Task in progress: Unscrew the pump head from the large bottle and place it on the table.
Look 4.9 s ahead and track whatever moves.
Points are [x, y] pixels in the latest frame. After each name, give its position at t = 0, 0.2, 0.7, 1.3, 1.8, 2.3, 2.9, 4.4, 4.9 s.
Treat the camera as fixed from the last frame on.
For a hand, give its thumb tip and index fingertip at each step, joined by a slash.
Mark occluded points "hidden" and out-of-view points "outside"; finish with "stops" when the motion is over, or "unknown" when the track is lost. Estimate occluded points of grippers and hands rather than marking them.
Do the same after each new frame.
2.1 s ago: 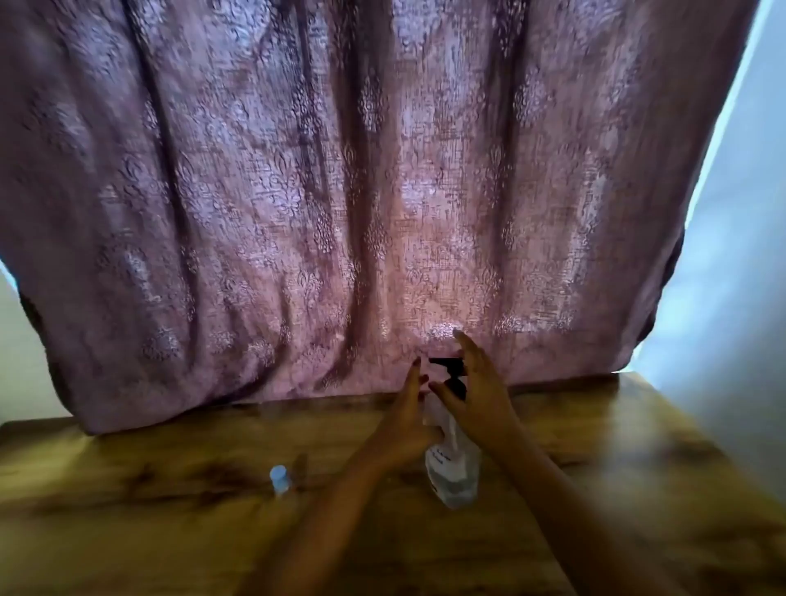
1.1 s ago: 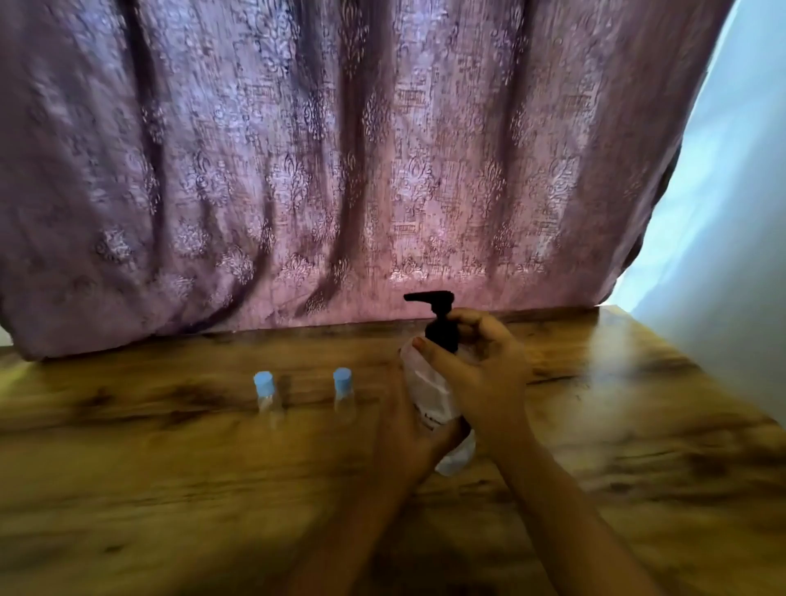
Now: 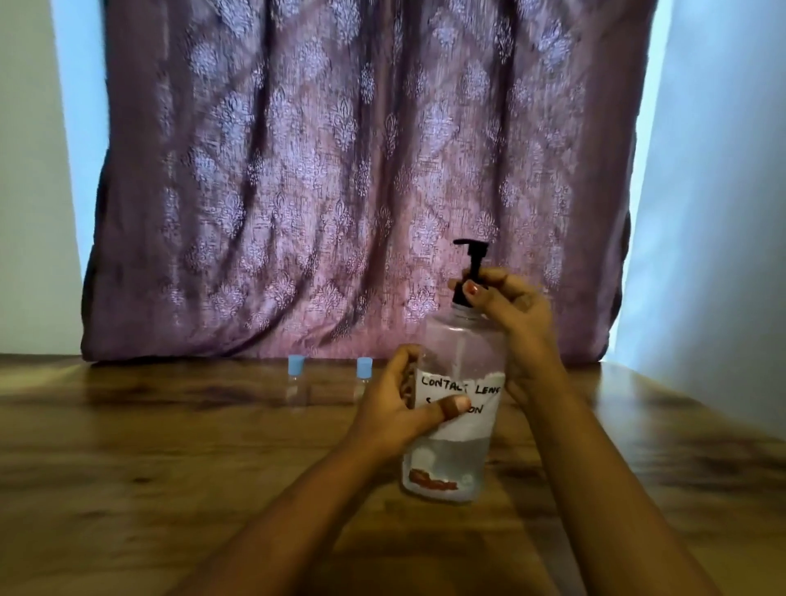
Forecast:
large clear labeled bottle: [454, 403] [450, 416] [439, 408] [443, 404] [445, 407] stops
black pump head with tube: [473, 274] [449, 291] [446, 291] [449, 286] [450, 290] [451, 291] [454, 290] [514, 169] [759, 115]
left hand: [468, 407]/[442, 360] [469, 415]/[438, 353] [456, 411]/[430, 344] [452, 407]/[432, 346] [455, 409]/[428, 343] [455, 408]/[430, 346] [460, 409]/[428, 339] [460, 411]/[409, 326] [434, 384]/[412, 332]
right hand: [466, 294]/[466, 274] [446, 315]/[446, 290] [436, 313]/[440, 293] [446, 299]/[446, 277] [446, 297]/[453, 276] [444, 297]/[447, 283] [433, 304]/[445, 286] [510, 185]/[504, 163] [718, 150]/[755, 103]

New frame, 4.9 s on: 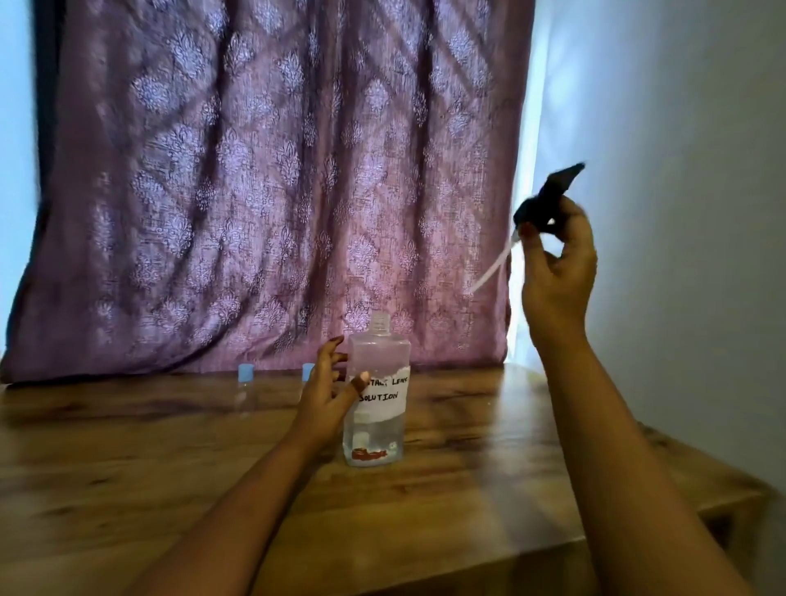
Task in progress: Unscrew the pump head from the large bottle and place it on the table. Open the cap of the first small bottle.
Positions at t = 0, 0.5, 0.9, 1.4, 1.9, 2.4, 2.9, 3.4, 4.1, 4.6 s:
large clear labeled bottle: [377, 394] [375, 394] [373, 394] [373, 391] [413, 382] [418, 373] stops
black pump head with tube: [539, 209] [425, 419] [431, 441] [443, 437] stops
small clear bottle: [306, 392] [306, 392] [306, 392] [306, 392] [306, 392] [306, 392] [304, 391] [345, 416] [344, 424] [345, 424]
small blue bottle cap: [308, 371] [308, 371] [308, 371] [308, 371] [308, 371] [308, 371] [306, 371] [348, 384] [346, 392] [347, 391]
left hand: [368, 375]/[351, 337] [368, 381]/[354, 345] [377, 391]/[351, 344] [371, 386]/[351, 340] [329, 376]/[317, 346] [281, 387]/[279, 375] [300, 384]/[295, 371] [352, 428]/[353, 403] [343, 441]/[352, 422] [346, 438]/[351, 425]
right hand: [527, 223]/[546, 198] [429, 434]/[416, 411] [422, 451]/[425, 453] [378, 406]/[384, 364] [399, 387]/[433, 360] [338, 337]/[338, 327] [296, 375]/[297, 369] [337, 391]/[343, 380] stops

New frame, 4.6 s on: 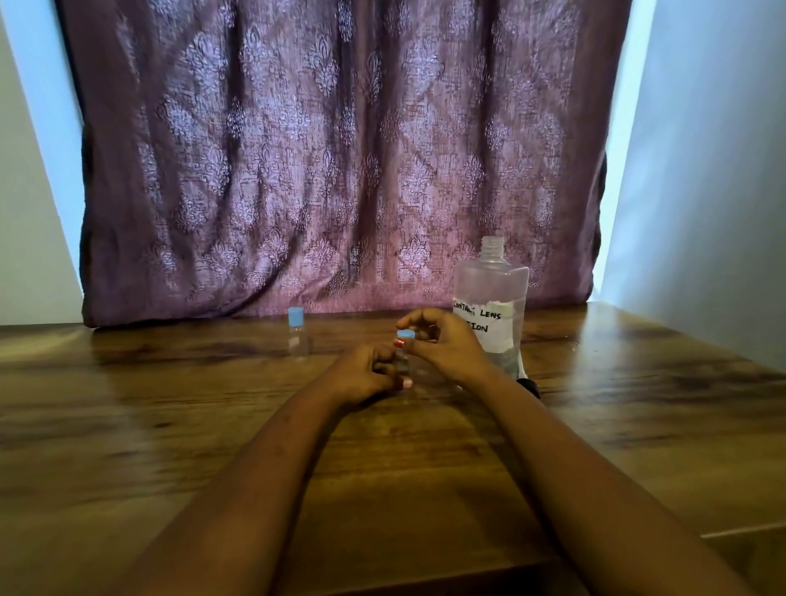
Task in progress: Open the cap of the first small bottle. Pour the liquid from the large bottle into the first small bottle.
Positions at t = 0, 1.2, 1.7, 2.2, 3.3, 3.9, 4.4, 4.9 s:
small clear bottle: [404, 371] [405, 374] [405, 375] [404, 373] [389, 360] [391, 361] stops
small blue bottle cap: [405, 337] [405, 339] [405, 339] [404, 337] hidden [423, 375] stops
left hand: [406, 387]/[411, 372] [403, 391]/[405, 365] [401, 389]/[404, 365] [404, 390]/[405, 365] [383, 388]/[386, 367] [394, 393]/[393, 351] [398, 386]/[397, 350] [404, 377]/[404, 351]
right hand: [399, 340]/[397, 325] [408, 342]/[397, 318] [406, 340]/[399, 312] [404, 341]/[398, 298] [405, 349]/[417, 352] [428, 304]/[436, 308] [458, 305]/[506, 269] [461, 351]/[472, 292]

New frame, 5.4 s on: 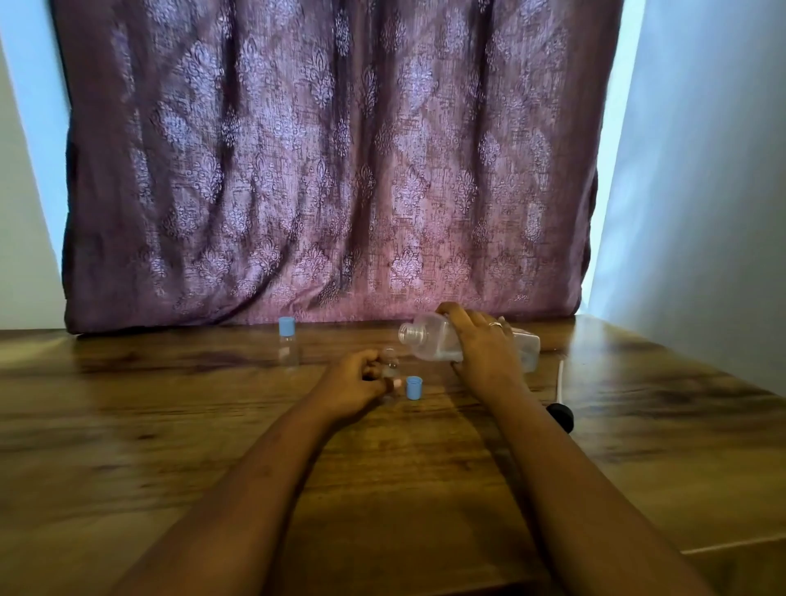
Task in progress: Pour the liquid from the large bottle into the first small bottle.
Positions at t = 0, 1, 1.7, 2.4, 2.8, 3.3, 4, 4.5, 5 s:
large clear labeled bottle: [473, 343] [473, 336] [475, 328] stops
left hand: [397, 384]/[399, 365] [400, 383]/[401, 367] [402, 384]/[402, 363] [401, 384]/[402, 365] [402, 390]/[403, 366] [385, 413]/[391, 369] [371, 395]/[384, 372] stops
right hand: [455, 352]/[441, 308] [456, 340]/[433, 303] [460, 339]/[433, 303] stops

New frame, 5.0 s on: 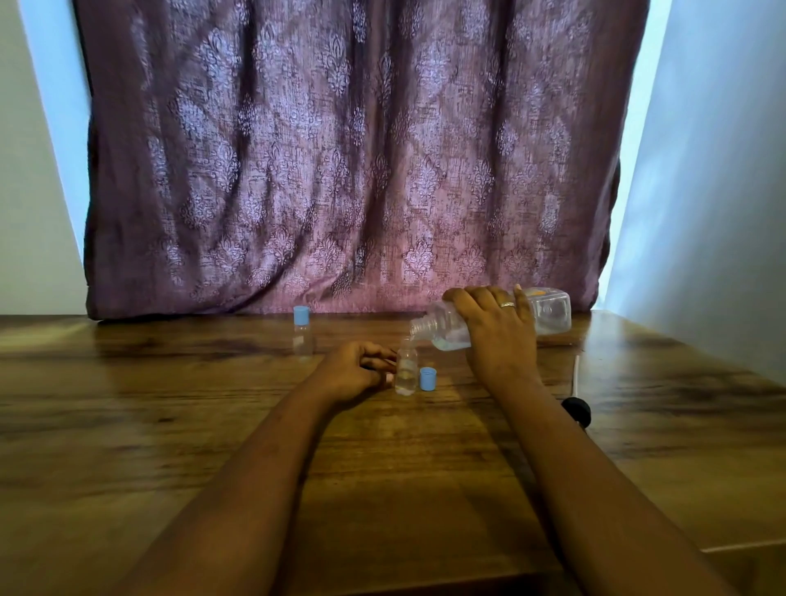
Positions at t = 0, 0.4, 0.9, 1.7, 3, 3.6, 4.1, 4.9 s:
left hand: [387, 384]/[400, 364] [388, 382]/[399, 362] [392, 381]/[400, 365] [392, 382]/[400, 365] [397, 379]/[400, 361] [399, 379]/[402, 361] stops

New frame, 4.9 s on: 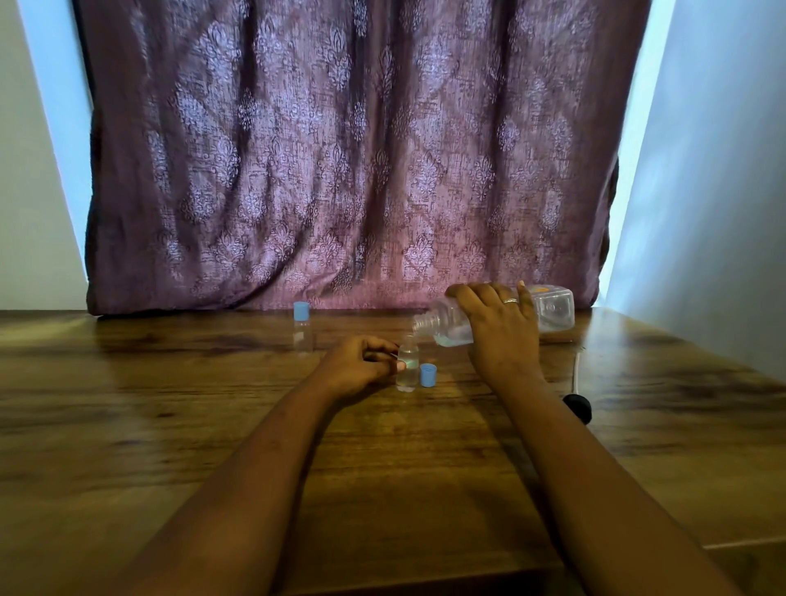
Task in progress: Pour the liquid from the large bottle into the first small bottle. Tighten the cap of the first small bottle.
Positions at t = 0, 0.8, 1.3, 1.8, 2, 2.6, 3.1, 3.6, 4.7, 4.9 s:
large clear labeled bottle: [496, 315] [497, 315] [497, 315] [496, 315] [497, 315] [497, 319] [487, 290] [495, 319] [498, 310] [498, 310]
small blue bottle cap: [427, 375] [427, 375] [427, 375] [427, 375] [427, 375] [427, 375] [427, 375] [427, 375] [430, 355] [434, 312]
right hand: [475, 320]/[453, 290] [475, 321]/[453, 291] [474, 320]/[452, 290] [475, 324]/[452, 290] [477, 323]/[452, 291] [480, 329]/[454, 290] [456, 308]/[503, 263] [475, 298]/[526, 269] [424, 361]/[415, 345] [430, 314]/[426, 290]

